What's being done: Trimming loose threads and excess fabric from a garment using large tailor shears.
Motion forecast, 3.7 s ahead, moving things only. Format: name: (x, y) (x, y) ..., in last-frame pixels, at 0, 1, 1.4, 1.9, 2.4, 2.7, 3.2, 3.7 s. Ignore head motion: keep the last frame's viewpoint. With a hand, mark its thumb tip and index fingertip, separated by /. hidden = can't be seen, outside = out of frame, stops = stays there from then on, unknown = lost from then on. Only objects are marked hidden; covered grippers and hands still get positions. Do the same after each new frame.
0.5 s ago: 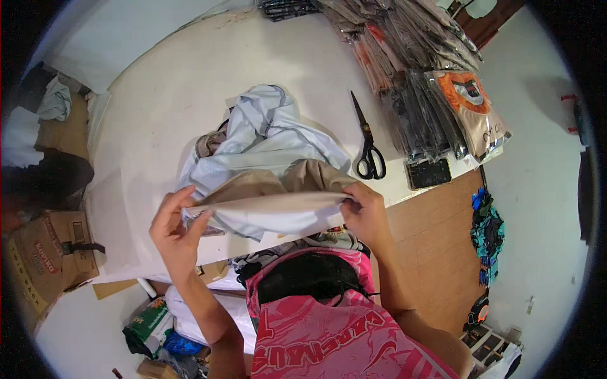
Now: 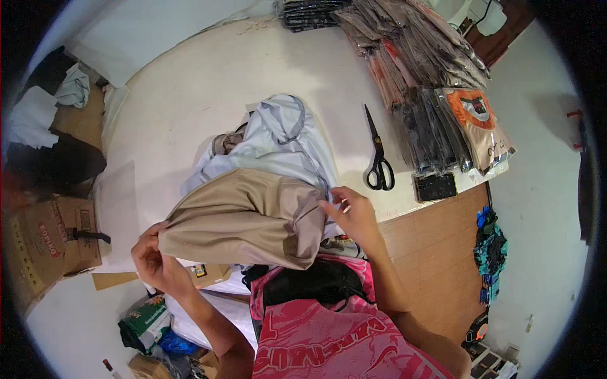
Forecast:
beige shirt with pale blue inside: (258, 189) (255, 192) (261, 183) (256, 187) (258, 195) (270, 191) (260, 209) (292, 266)
left hand: (166, 235)/(157, 239) (236, 240)/(229, 234) (277, 239)/(257, 224) (249, 227)/(236, 231) (255, 236)/(254, 214) (272, 236)/(258, 204) (225, 214)/(208, 199) (214, 206)/(201, 186)
right hand: (324, 205)/(335, 196) (309, 228)/(317, 186) (289, 213)/(290, 196) (279, 249)/(268, 221) (299, 223)/(289, 205) (320, 184)/(313, 166) (300, 213)/(301, 185) (417, 222)/(403, 212)

